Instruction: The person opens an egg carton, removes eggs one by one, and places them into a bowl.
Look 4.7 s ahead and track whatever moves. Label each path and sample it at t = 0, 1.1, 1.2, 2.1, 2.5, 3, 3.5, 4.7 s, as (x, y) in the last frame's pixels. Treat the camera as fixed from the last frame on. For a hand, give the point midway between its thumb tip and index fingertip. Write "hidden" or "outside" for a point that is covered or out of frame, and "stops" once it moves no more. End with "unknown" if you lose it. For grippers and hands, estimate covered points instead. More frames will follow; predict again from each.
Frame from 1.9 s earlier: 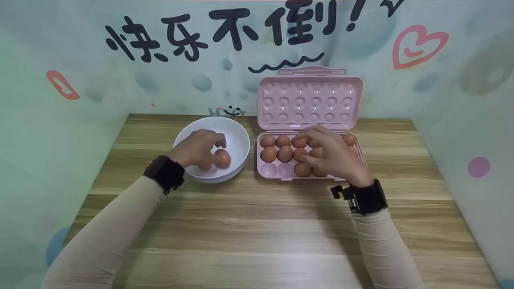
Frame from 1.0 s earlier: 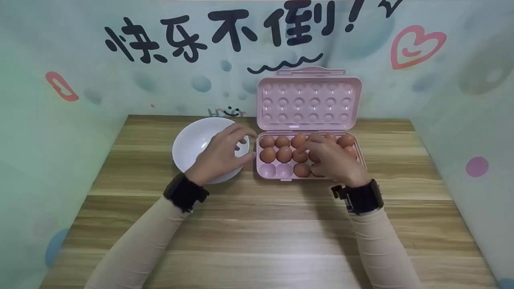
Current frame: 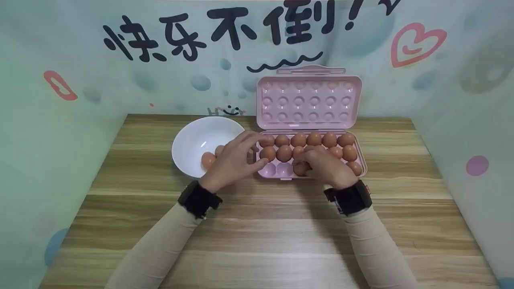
brown egg: (300, 169) (293, 143) (293, 143) (283, 144) (266, 136) (236, 134) (214, 139) (206, 151)
left hand: (268, 145) (280, 140) (282, 140) (282, 138) (264, 130) (236, 129) (215, 134) (207, 144)
right hand: (298, 164) (294, 136) (293, 136) (290, 138) (297, 135) (300, 140) stops

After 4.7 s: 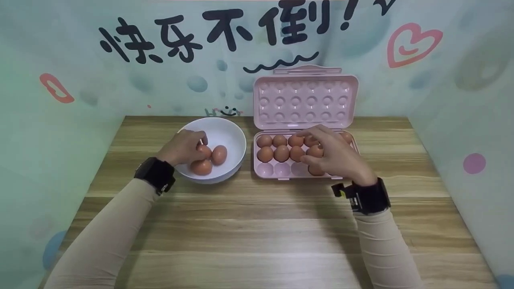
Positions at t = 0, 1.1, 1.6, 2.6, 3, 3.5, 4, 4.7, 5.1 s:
brown egg: (316, 169) (316, 169) (316, 168) (316, 167) (312, 156) (291, 149) (284, 152) (256, 140) (231, 135)
left hand: (205, 145) (242, 135) (271, 146) (278, 154) (277, 150) (282, 145) (283, 146) (254, 134) (231, 130)
right hand: (298, 143) (311, 159) (312, 160) (316, 160) (307, 150) (291, 142) (287, 146) (305, 137) (306, 140)

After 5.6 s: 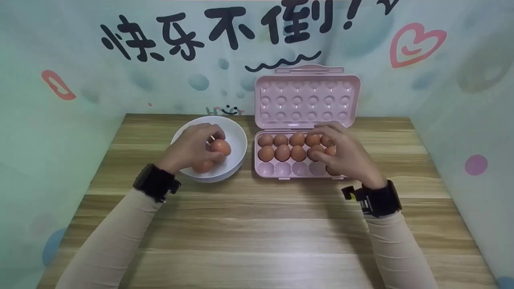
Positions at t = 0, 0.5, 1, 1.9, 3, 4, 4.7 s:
brown egg: (220, 149) (216, 159) (214, 165) (219, 165) stops
brown egg: (333, 169) (333, 169) (333, 169) (333, 169) (335, 168) (333, 168) (304, 153)
left hand: (221, 144) (217, 154) (213, 157) (219, 153) (272, 159) (276, 162) (277, 155)
right hand: (309, 140) (310, 143) (310, 143) (314, 145) (331, 162) (335, 159) (305, 146)

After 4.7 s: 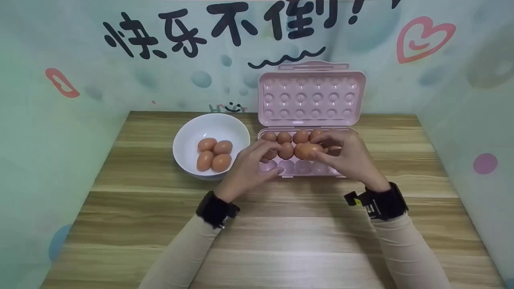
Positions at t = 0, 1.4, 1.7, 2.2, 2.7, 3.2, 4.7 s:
brown egg: (308, 151) (265, 149) (246, 141) (233, 144) (230, 151) (230, 155) hidden
left hand: (280, 153) (263, 143) (247, 136) (234, 138) (232, 145) (230, 147) (268, 151)
right hand: (309, 144) (308, 144) (319, 139) (323, 140) (323, 141) (324, 141) (351, 154)

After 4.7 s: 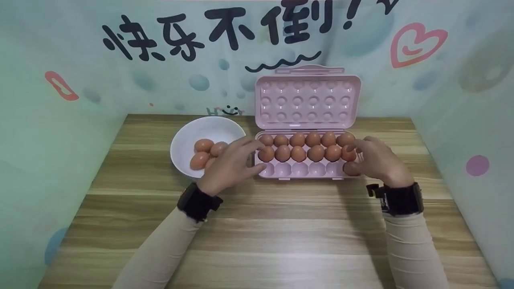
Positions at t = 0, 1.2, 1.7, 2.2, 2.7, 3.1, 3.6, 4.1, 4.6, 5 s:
brown egg: (351, 168) (349, 162) (313, 153) (286, 164) (281, 163) (249, 147) (208, 139) (191, 147) (189, 149) (192, 156)
left hand: (265, 153) (275, 159) (276, 156) (283, 158) (280, 157) (249, 141) (209, 135) (193, 140) (191, 142) (192, 148)
right hand: (346, 157) (345, 157) (312, 146) (288, 156) (288, 155) (294, 150) stops

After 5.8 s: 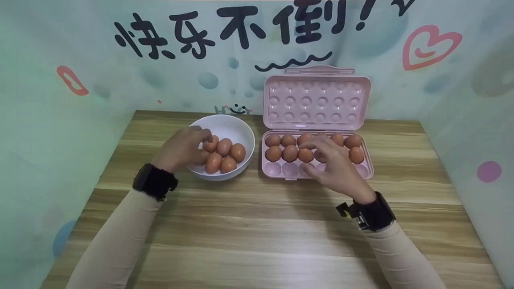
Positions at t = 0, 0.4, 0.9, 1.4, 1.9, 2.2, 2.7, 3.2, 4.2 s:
brown egg: (273, 153) (273, 153) (273, 153) (272, 153) (273, 152) (275, 149) (274, 155) (274, 158) (215, 132)
left hand: (207, 145) (233, 142) (248, 145) (251, 148) (251, 146) (255, 144) (267, 150) (274, 153) (216, 129)
right hand: (300, 152) (289, 149) (272, 148) (271, 155) (268, 147) (272, 143) (275, 147) (276, 151) (285, 144)

